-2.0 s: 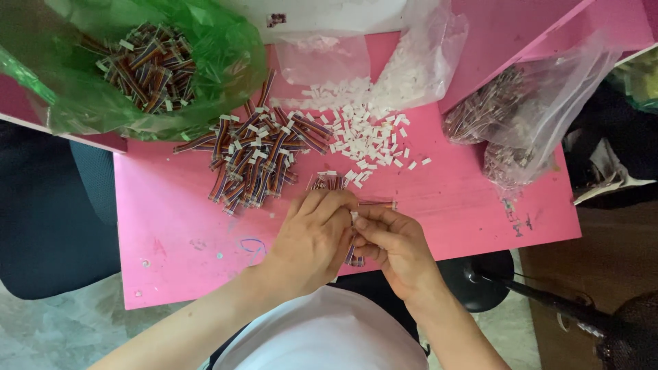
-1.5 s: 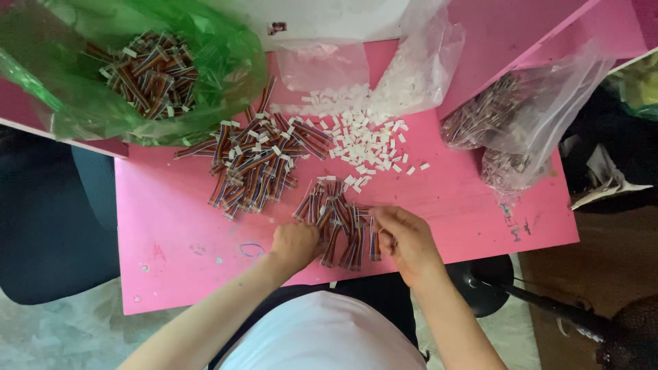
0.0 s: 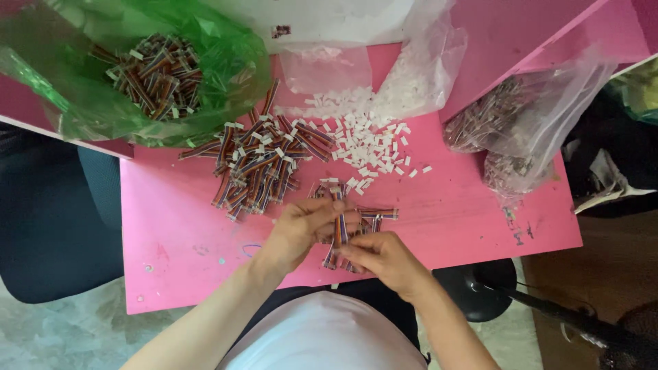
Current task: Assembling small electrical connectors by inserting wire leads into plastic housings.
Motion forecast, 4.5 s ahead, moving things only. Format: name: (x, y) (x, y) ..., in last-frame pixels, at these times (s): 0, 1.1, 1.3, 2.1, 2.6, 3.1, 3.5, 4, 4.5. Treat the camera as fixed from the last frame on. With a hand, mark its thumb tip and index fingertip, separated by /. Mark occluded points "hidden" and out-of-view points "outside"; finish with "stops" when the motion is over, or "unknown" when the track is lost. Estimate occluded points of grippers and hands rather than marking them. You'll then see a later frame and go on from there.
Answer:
multicolored ribbon cable: (340, 228) (347, 245) (345, 252) (326, 254) (342, 248) (343, 246) (340, 239) (339, 230) (340, 229)
small white connector housing: hidden (364, 242) (360, 250) (358, 250) (356, 247) (357, 245) (353, 243) (351, 235) (350, 234)
left hand: (329, 204)/(343, 204) (350, 252)/(361, 255) (348, 255)/(350, 264) (342, 254)/(340, 264) (344, 251)/(339, 263) (343, 253)/(340, 262) (342, 246)/(340, 251) (343, 242)/(340, 252) (335, 242)/(334, 246)
right hand: (343, 246)/(346, 262) (377, 242)/(363, 232) (374, 253)/(358, 243) (373, 249)/(359, 239) (369, 248)/(359, 243) (371, 249)/(360, 241) (360, 245)/(355, 238) (361, 239)/(356, 229) (357, 240)/(352, 230)

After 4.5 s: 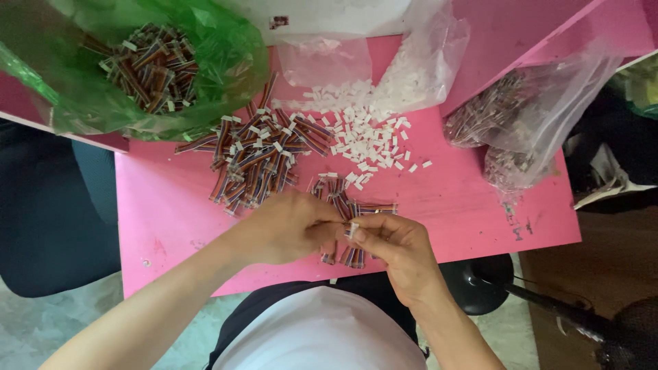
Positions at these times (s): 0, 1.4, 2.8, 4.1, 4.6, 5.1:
multicolored ribbon cable: (341, 225) (255, 168) hidden hidden hidden hidden
multicolored ribbon cable: hidden hidden hidden (353, 226) (341, 225) (345, 238)
handful of white plastic housings: hidden (382, 127) hidden hidden (391, 240) (388, 246)
small white connector housing: hidden hidden hidden hidden (360, 210) (372, 232)
left hand: (336, 238)/(335, 242) (258, 197)/(256, 180) (325, 224)/(327, 218) (355, 201)/(369, 201) (350, 221)/(360, 229) (361, 246)/(369, 254)
right hand: (359, 236)/(354, 226) (367, 132)/(391, 112) (377, 242)/(386, 239) (368, 246)/(355, 240) (396, 203)/(362, 198) (383, 214)/(369, 217)

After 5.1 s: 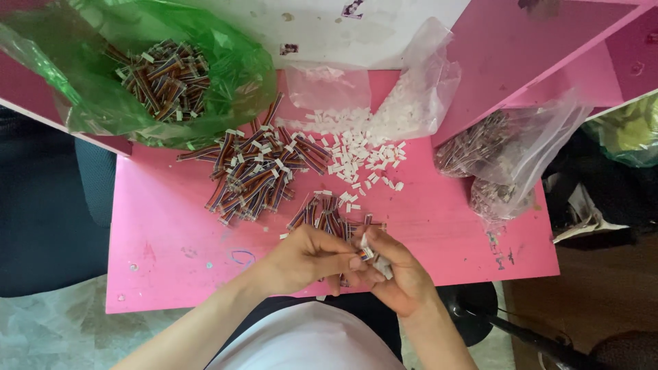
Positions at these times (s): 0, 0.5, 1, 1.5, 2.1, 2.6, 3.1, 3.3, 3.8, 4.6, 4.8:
multicolored ribbon cable: (341, 254) (329, 260) (342, 254) (344, 253) (343, 239) (339, 242) (332, 241) (320, 220) hidden hidden hidden
handful of white plastic housings: (380, 265) (393, 273) (394, 271) (392, 252) (387, 248) (382, 251) (375, 253) (379, 240) (376, 255) hidden hidden
small white connector housing: (366, 251) (359, 250) (354, 250) (355, 253) (354, 239) (349, 244) (343, 245) (335, 220) hidden hidden hidden
left hand: (356, 262)/(362, 270) (340, 262)/(342, 273) (343, 258)/(343, 266) (343, 259)/(342, 264) (343, 246)/(335, 262) (333, 248)/(331, 254) (326, 246)/(322, 248) (311, 232)/(321, 230) (312, 237)/(307, 234) (333, 247)/(334, 252) (344, 247)/(353, 244)
right hand: (377, 234)/(364, 236) (371, 250)/(358, 241) (368, 252)/(357, 244) (368, 255)/(360, 244) (355, 248)/(353, 239) (350, 251)/(348, 238) (345, 251)/(342, 240) (352, 237)/(351, 230) (375, 227)/(362, 234) (346, 256)/(342, 271) (341, 258)/(337, 266)

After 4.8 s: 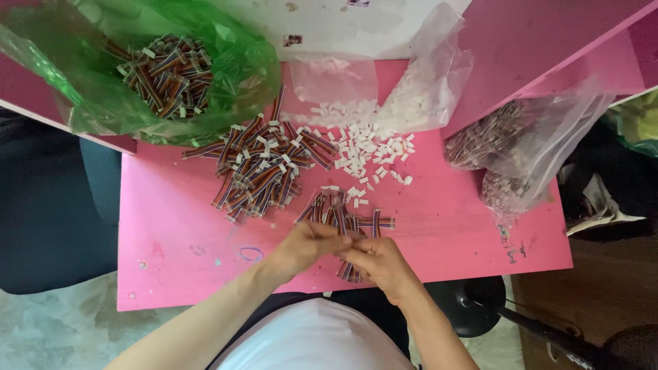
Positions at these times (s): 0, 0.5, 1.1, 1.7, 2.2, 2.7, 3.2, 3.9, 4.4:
multicolored ribbon cable: (342, 226) (345, 255) (344, 245) (337, 249) (317, 256) (316, 256) (319, 254) (324, 253) (345, 237)
handful of white plastic housings: hidden hidden (385, 255) (390, 260) (393, 267) (396, 268) (395, 266) (396, 257) (393, 247)
left hand: (347, 243)/(356, 239) (364, 244)/(370, 254) (351, 245)/(361, 251) (350, 250)/(356, 259) (343, 253)/(342, 263) (344, 255)/(343, 267) (346, 253)/(345, 262) (344, 250)/(345, 259) (346, 240)/(346, 248)
right hand: (344, 253)/(340, 261) (368, 219)/(359, 225) (379, 230)/(368, 220) (370, 254)/(355, 239) (376, 248)/(363, 240) (376, 250)/(362, 240) (375, 246)/(364, 237) (373, 249)/(363, 238) (361, 244)/(361, 233)

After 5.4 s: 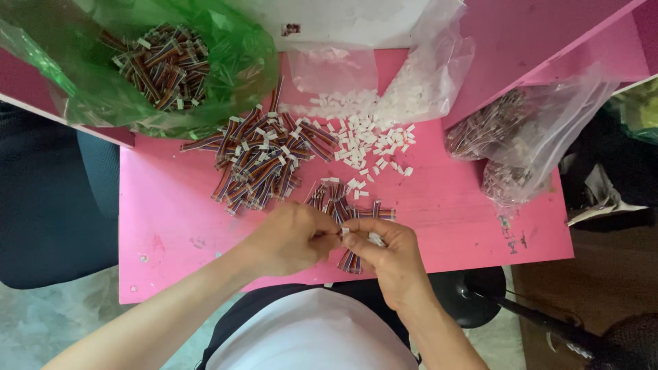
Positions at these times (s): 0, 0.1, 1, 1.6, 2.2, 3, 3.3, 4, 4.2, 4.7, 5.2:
multicolored ribbon cable: (331, 233) (335, 231) (342, 217) (270, 175) hidden hidden hidden hidden hidden hidden hidden
multicolored ribbon cable: hidden hidden hidden (360, 252) (356, 211) (336, 247) (341, 235) (345, 239) (325, 253) (340, 248) (345, 240)
handful of white plastic housings: (376, 239) (380, 237) (378, 232) hidden hidden hidden (386, 248) (390, 266) (395, 268) (395, 269) (393, 255)
small white connector housing: (344, 233) (348, 232) (351, 221) hidden hidden hidden hidden hidden hidden hidden hidden
small white connector housing: hidden hidden hidden hidden hidden hidden (358, 223) (363, 237) (363, 243) stops
left hand: (329, 244)/(329, 245) (332, 241)/(328, 244) (337, 234)/(335, 231) (313, 209)/(305, 174) (357, 227)/(360, 232) (359, 230)/(365, 238) (349, 231)/(362, 238) (353, 244)/(362, 249) (349, 250)/(348, 263) (348, 251)/(343, 266) (349, 249)/(340, 255)
right hand: (348, 241)/(345, 229) (352, 235)/(348, 227) (354, 231)/(349, 222) (354, 260)/(369, 259) (364, 237)/(354, 243) (373, 216)/(360, 223) (382, 226)/(370, 215) (371, 241)/(357, 231) (374, 243)/(361, 236) (374, 246)/(361, 237) (368, 245)/(362, 237)

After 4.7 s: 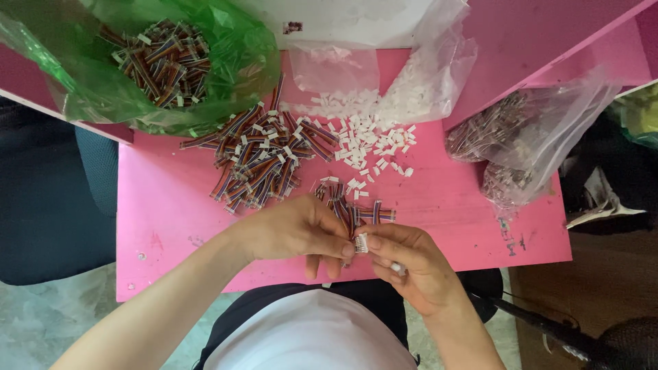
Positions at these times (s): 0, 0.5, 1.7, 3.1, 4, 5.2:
multicolored ribbon cable: (342, 246) (347, 237) (344, 226) (292, 151) hidden hidden
multicolored ribbon cable: (376, 213) (376, 213) (376, 213) (376, 213) (368, 210) (337, 238)
handful of white plastic housings: (397, 267) (395, 253) (385, 240) hidden hidden (392, 247)
small white connector housing: (361, 243) (360, 238) (357, 228) hidden hidden hidden
left hand: (350, 249)/(345, 264) (352, 247)/(341, 253) (343, 233)/(335, 239) (301, 171)/(310, 161) (372, 210)/(374, 216) (353, 217)/(362, 228)
right hand: (376, 243)/(362, 235) (370, 243)/(363, 234) (358, 236)/(356, 226) (402, 211)/(394, 223) (370, 241)/(371, 254) (394, 224)/(374, 215)

